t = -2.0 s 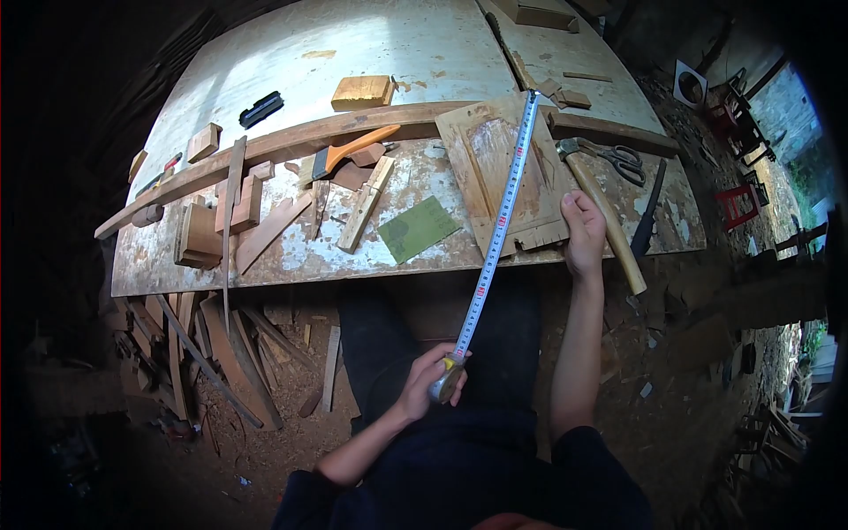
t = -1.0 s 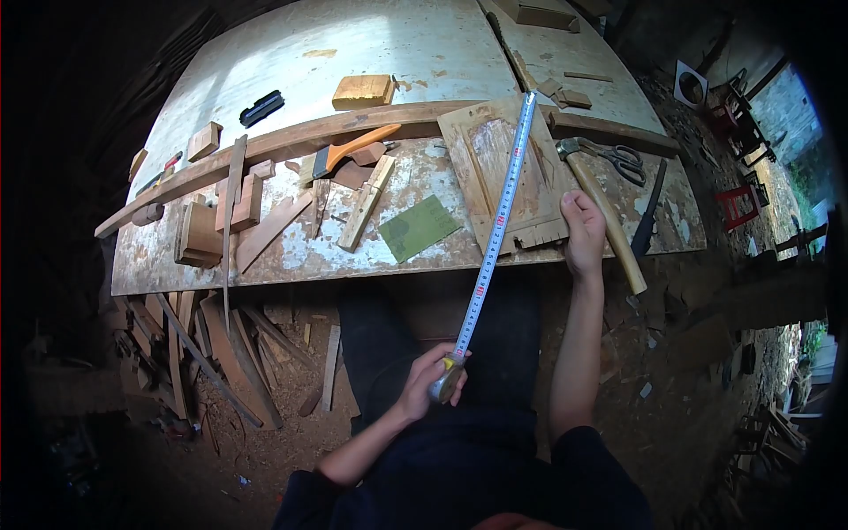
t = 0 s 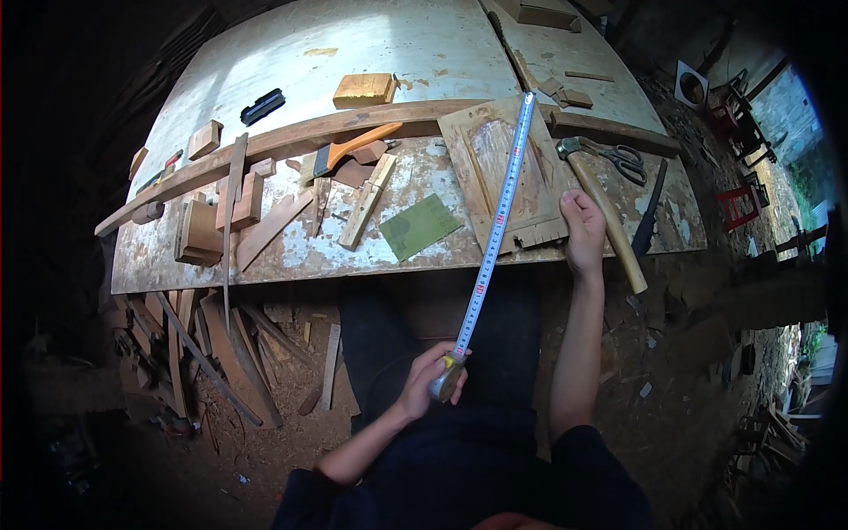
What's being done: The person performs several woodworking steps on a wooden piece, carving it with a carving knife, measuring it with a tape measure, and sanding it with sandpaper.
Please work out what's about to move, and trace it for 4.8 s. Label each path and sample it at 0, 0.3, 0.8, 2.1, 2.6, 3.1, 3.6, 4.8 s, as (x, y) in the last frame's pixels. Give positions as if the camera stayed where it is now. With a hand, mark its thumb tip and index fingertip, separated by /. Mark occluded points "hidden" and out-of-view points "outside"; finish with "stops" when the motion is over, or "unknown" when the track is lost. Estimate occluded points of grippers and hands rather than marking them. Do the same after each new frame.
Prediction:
carved wooden panel: (505, 172) (505, 173) (531, 155) (494, 180) stops
right hand: (566, 195)/(555, 198) (567, 194)/(556, 197) (569, 188)/(559, 188) (519, 217)/(518, 206) (523, 218)/(522, 188) stops

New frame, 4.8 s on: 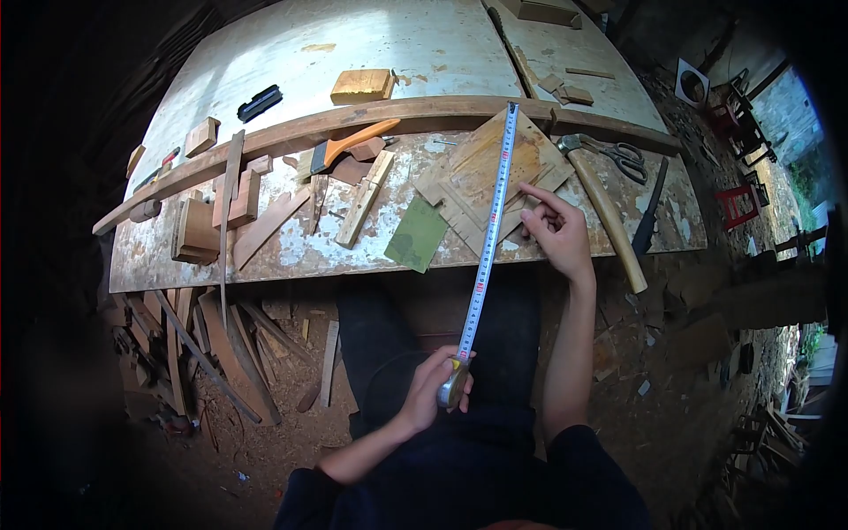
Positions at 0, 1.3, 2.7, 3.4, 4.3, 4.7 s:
yellow tape measure: (452, 383) (335, 276) (284, 232) (272, 204) (267, 210) (267, 210)
left hand: (446, 359)/(474, 354) (339, 266)/(333, 244) (302, 227)/(271, 199) (288, 199)/(262, 168) (421, 265)/(419, 243) (383, 250)/(386, 236)
right hand: (522, 216)/(519, 187) (526, 212)/(521, 193) (532, 211)/(524, 192) (530, 209)/(524, 191) (526, 209)/(521, 193) (506, 231)/(511, 200)

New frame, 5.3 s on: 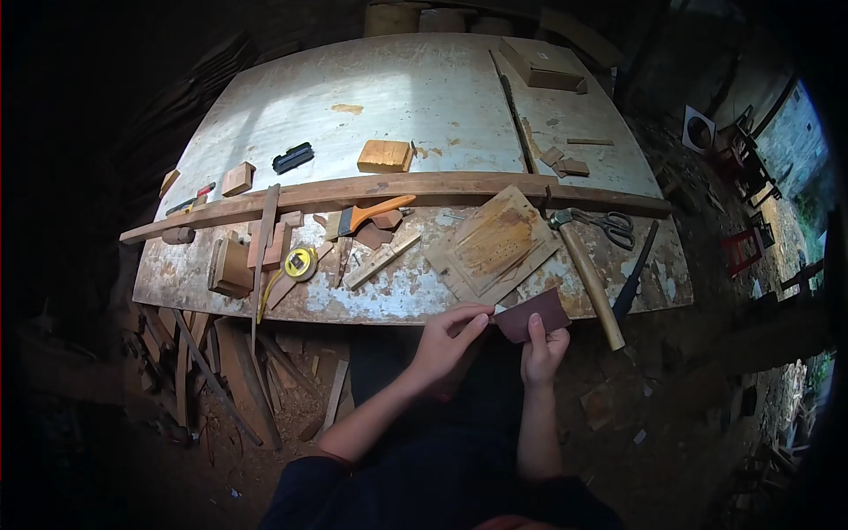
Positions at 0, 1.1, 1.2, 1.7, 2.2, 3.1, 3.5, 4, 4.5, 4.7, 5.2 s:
carved wooden panel: (493, 248) (493, 272) (489, 272) (491, 272) (489, 272) (485, 277) (488, 274) (487, 275) (488, 274) stops
green-backed sandpaper: (531, 317) (467, 307) (477, 297) (458, 289) (468, 267) (495, 244) (467, 290) (491, 313) (496, 306) (523, 285) (455, 319)
left hand: (485, 322)/(485, 300) (474, 338)/(433, 254) (470, 340)/(427, 256) (471, 336)/(417, 253) (470, 336)/(412, 254) (470, 335)/(407, 254) (470, 335)/(409, 254) (469, 341)/(419, 256) (463, 340)/(421, 255) stops
right hand: (532, 318)/(528, 308) (487, 316)/(471, 283) (490, 308)/(480, 269) (486, 297)/(465, 267) (473, 288)/(462, 263) (492, 271)/(481, 243) (483, 308)/(464, 281) (506, 331)/(492, 300) (510, 323)/(502, 295) (523, 309)/(514, 280) (482, 323)/(466, 301)

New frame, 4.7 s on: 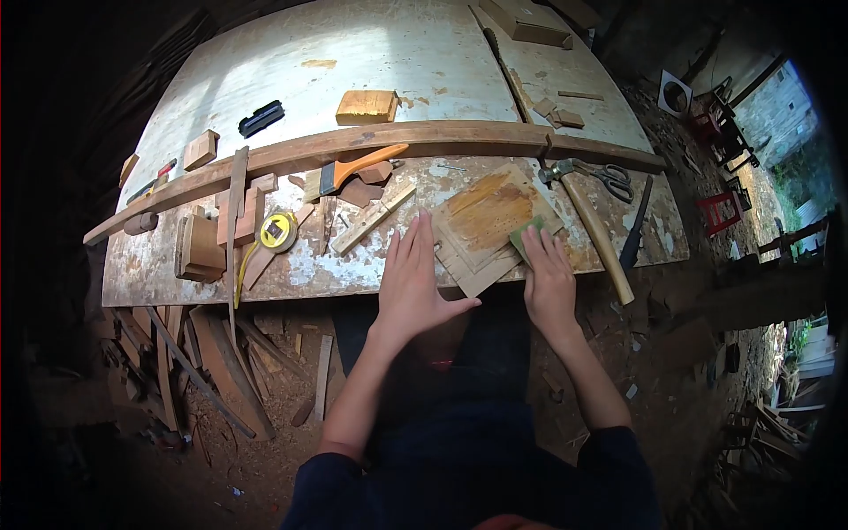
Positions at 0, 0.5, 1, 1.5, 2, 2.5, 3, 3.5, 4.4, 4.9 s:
green-backed sandpaper: (530, 238) (459, 279) (460, 241) (482, 211) (481, 188) (504, 172) (499, 169) (536, 209) (505, 238) (508, 246)
left hand: (475, 303)/(421, 212) (472, 299)/(418, 210) (473, 297)/(407, 209) (478, 297)/(405, 206) (480, 298)/(403, 208) (481, 296)/(410, 206) (482, 298)/(412, 205) unknown
right hand: (534, 264)/(525, 233) (494, 281)/(476, 258) (476, 261)/(454, 238) (484, 243)/(469, 219) (479, 216)/(466, 195) (492, 196)/(483, 179) (491, 193)/(486, 178) (523, 244)/(515, 216) (522, 258)/(515, 228) (526, 267)/(515, 240)

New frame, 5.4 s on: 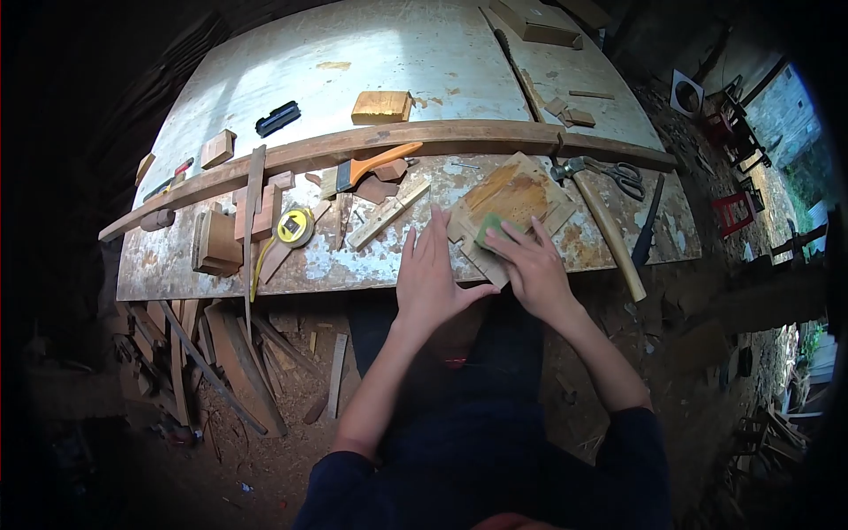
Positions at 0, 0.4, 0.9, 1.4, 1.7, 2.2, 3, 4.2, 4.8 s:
green-backed sandpaper: (494, 232) (510, 202) (515, 193) (523, 206) (516, 236) (533, 234) (505, 263) (521, 189) (486, 194)
right hand: (514, 244)/(505, 224) (507, 234)/(498, 212) (508, 223)/(499, 202) (521, 233)/(511, 213) (529, 257)/(520, 229) (538, 253)/(533, 229) (521, 276)/(517, 248) (505, 221)/(497, 202) (493, 200)/(486, 188)

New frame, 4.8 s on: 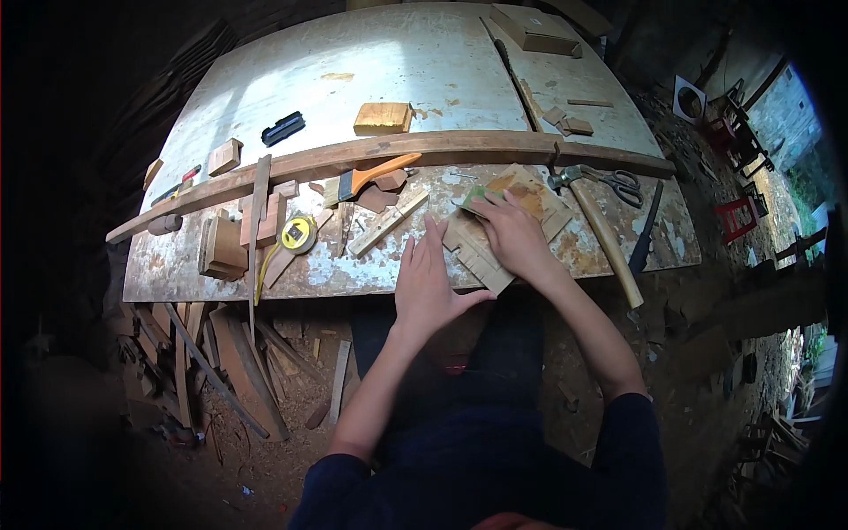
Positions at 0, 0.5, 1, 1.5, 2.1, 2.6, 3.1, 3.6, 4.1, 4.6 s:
carved wooden panel: (506, 225) (507, 227) (505, 225) (507, 226) (512, 225) (512, 227) (482, 226) (491, 242) (499, 240) (494, 234)
green-backed sandpaper: (482, 203) (470, 219) (517, 228) (537, 240) (533, 237) (547, 305) (556, 306) (546, 304) (548, 249) (473, 245)
left hand: (492, 297)/(425, 214) (492, 301)/(424, 218) (491, 295)/(425, 213) (491, 296)/(427, 214) (488, 295)/(453, 225) (493, 290)/(504, 253) (443, 244)/(438, 232) (457, 261)/(397, 218) (478, 294)/(424, 218) (482, 306)/(421, 219)
right hand: (489, 209)/(483, 197) (485, 238)/(474, 221) (514, 261)/(507, 238) (530, 271)/(527, 244) (533, 261)/(531, 237) (551, 322)/(550, 301) (553, 316)/(556, 292) (543, 315)/(548, 291) (541, 274)/(540, 244) (481, 261)/(470, 226)

